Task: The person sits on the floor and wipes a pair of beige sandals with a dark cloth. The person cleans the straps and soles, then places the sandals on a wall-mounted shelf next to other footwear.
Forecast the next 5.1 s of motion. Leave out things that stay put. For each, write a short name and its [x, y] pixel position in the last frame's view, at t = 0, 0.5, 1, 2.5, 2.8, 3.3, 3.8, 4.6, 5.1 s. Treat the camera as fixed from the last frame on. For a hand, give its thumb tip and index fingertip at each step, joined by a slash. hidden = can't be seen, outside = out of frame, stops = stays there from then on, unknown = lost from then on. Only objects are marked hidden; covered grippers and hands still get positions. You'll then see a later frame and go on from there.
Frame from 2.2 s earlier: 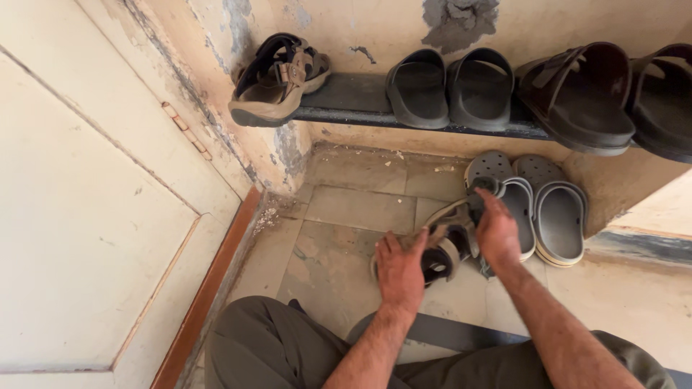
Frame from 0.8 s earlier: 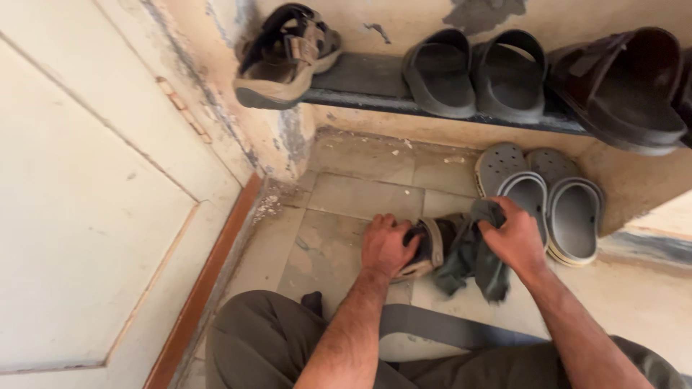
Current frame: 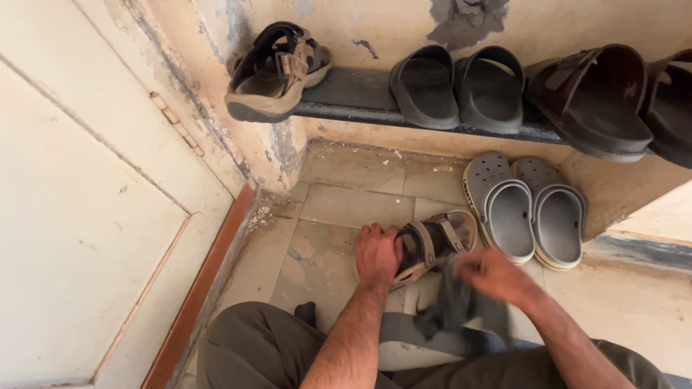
beige strapped sandal: [424, 246] [420, 245] [427, 243] [431, 231] [427, 231] [429, 236] [431, 234] [429, 234] [426, 230]
dark gray-green cloth: [458, 303] [438, 270] [467, 257] [439, 260] [454, 241] [461, 262] [448, 265] [432, 260] [428, 244]
left hand: [398, 239]/[395, 232] [395, 236]/[392, 230] [412, 230]/[405, 220] [418, 232]/[409, 240] [414, 230]/[400, 235] [419, 230]/[403, 235] [417, 229]/[406, 233] [411, 225]/[406, 248] [406, 219]/[402, 232]
right hand: [463, 272]/[458, 272] [458, 256]/[449, 234] [491, 232]/[492, 215] [423, 258]/[428, 255] [426, 272]/[427, 259] [425, 279]/[426, 261] [418, 280]/[422, 262] [425, 266]/[429, 250] [433, 253]/[428, 235]

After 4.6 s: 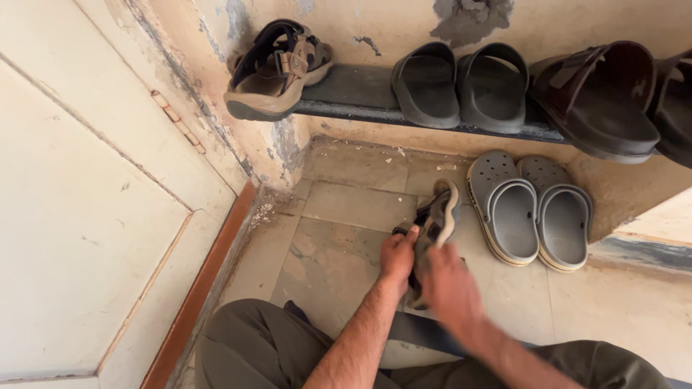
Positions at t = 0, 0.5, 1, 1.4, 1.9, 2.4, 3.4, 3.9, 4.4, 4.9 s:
beige strapped sandal: [432, 238] [430, 233] [433, 232] [431, 231] [427, 263] [422, 273] [425, 270] [430, 275] [416, 275] [423, 279]
dark gray-green cloth: [435, 265] [431, 248] [429, 296] [424, 294] [453, 241] [465, 246] [451, 260] [465, 245] [488, 269] [475, 259]
left hand: [415, 228]/[408, 251] [410, 222]/[405, 235] [430, 228]/[402, 210] [420, 227]/[416, 215] [433, 245]/[432, 241] [419, 264]/[422, 257] [419, 263]/[431, 248] [434, 271]/[431, 251] [439, 311]/[452, 296] [462, 321]/[458, 321]
right hand: [428, 270]/[432, 254] [436, 257]/[431, 239] [427, 283]/[430, 261] [419, 290]/[431, 275] [456, 239]/[462, 229] [477, 226]/[482, 208] [457, 244]/[460, 225] [460, 252]/[467, 240] [479, 230]/[482, 229] [461, 238]/[464, 225]

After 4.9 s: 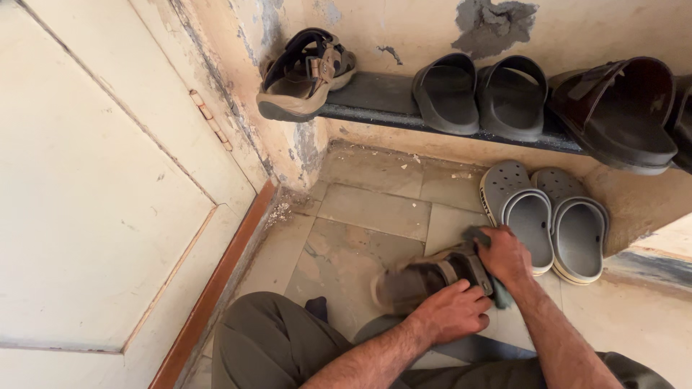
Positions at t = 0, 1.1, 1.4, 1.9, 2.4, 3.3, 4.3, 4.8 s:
beige strapped sandal: [435, 281] [448, 283] [445, 290] [445, 287] [443, 287] [437, 280] [429, 276] [429, 276]
dark gray-green cloth: [487, 264] [534, 237] [474, 265] [449, 257] [493, 258] [483, 243] stops
left hand: [473, 323]/[469, 324] [477, 338]/[468, 332] [492, 344]/[486, 334] [490, 338]/[487, 324] [479, 331]/[475, 327] [476, 312]/[476, 309] [464, 301]/[475, 285] [462, 303]/[475, 290]
right hand: [473, 243]/[476, 231] [537, 218]/[541, 208] [420, 289]/[404, 277] [436, 256]/[444, 248] [495, 238]/[503, 227] [489, 251]/[487, 228] [480, 247]/[490, 241] [475, 243]/[480, 224]

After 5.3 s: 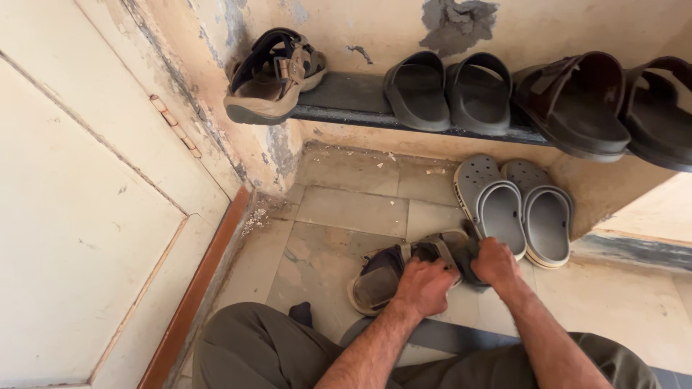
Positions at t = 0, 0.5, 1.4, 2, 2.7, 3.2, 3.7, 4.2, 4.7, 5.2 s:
beige strapped sandal: [409, 272] [412, 260] [415, 248] [412, 245] [418, 249] [416, 254] [419, 251] stops
dark gray-green cloth: [471, 257] [455, 219] [449, 293] [448, 294] [454, 295] [443, 273] [436, 287] [450, 279] [470, 297] [468, 292]
left hand: [441, 294]/[453, 279] [414, 303]/[394, 223] [413, 232]/[395, 208] [420, 257]/[400, 238] [421, 246]/[399, 232] [427, 253]/[399, 235] [404, 259]/[392, 217] [426, 254]/[389, 219] [426, 255]/[387, 220] [421, 261]/[387, 218]
right hand: [476, 260]/[480, 248] [458, 229]/[462, 203] [447, 272]/[444, 258] [420, 253]/[416, 252] [490, 305]/[464, 303] [451, 305]/[441, 290] [429, 285]/[423, 266] [444, 292]/[448, 272] [491, 317]/[479, 300] [474, 300]/[470, 289]

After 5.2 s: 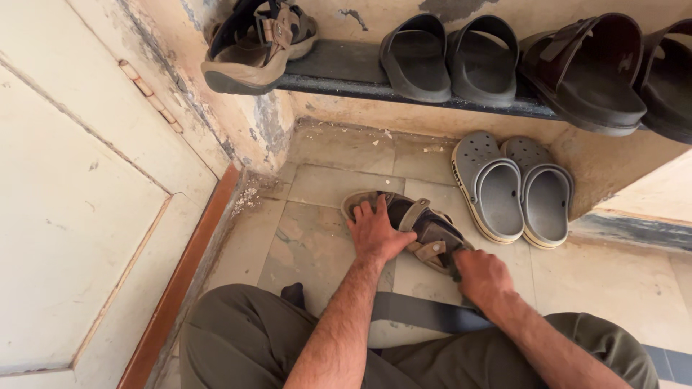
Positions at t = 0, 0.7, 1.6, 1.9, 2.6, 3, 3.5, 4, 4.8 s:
beige strapped sandal: [415, 229] [413, 233] [408, 235] [408, 236] [414, 255] [413, 255] [422, 256] stops
dark gray-green cloth: [461, 270] [465, 248] [461, 265] [476, 275] [465, 243] [465, 299] [432, 206] [425, 204] [388, 227]
left hand: [414, 239]/[380, 195] [410, 236]/[381, 195] [408, 239]/[381, 195] [408, 239]/[384, 195] [410, 259]/[412, 209] [410, 252]/[406, 198] [416, 269]/[422, 227] [448, 309]/[450, 238] [432, 302]/[440, 252]
right hand: [466, 279]/[462, 267] [465, 250]/[457, 227] [463, 259]/[447, 234] [484, 256]/[472, 238] [471, 233]/[466, 212] [471, 291]/[446, 279] [418, 221]/[412, 209] [425, 215]/[422, 198] [403, 232]/[391, 226]

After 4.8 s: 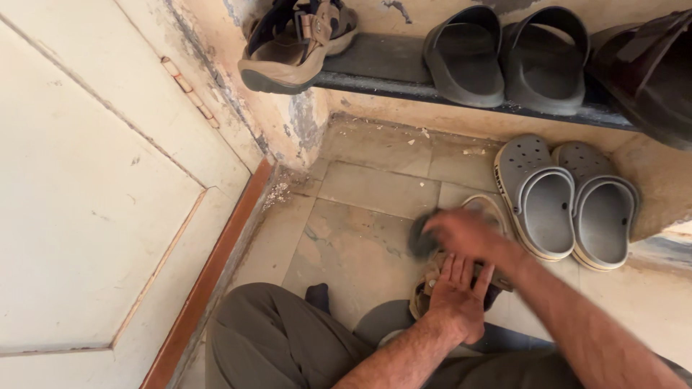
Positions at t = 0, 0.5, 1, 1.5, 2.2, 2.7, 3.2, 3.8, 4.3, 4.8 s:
beige strapped sandal: [463, 261] [461, 263] [463, 257] [461, 257] [435, 246] [435, 244] [434, 244] [435, 238] [436, 249] [422, 247]
dark gray-green cloth: [426, 233] [425, 230] [475, 200] [475, 207] [467, 200] [481, 252] [455, 325] [463, 286] [475, 310] [508, 251]
left hand: [470, 318]/[482, 264] [476, 314]/[485, 265] [477, 301]/[486, 250] [480, 287]/[479, 240] [458, 243]/[432, 213] [459, 242]/[435, 215] [460, 237]/[429, 212] [461, 238]/[429, 212] [461, 248]/[438, 223] [463, 252]/[441, 197]
right hand: [443, 240]/[429, 233] [440, 231]/[431, 222] [497, 201]/[490, 189] [506, 227]/[508, 219] [470, 210]/[467, 195] [487, 246]/[483, 228] [465, 295]/[475, 279] [465, 286]/[461, 261] [480, 295]/[474, 283] [523, 260]/[543, 227]

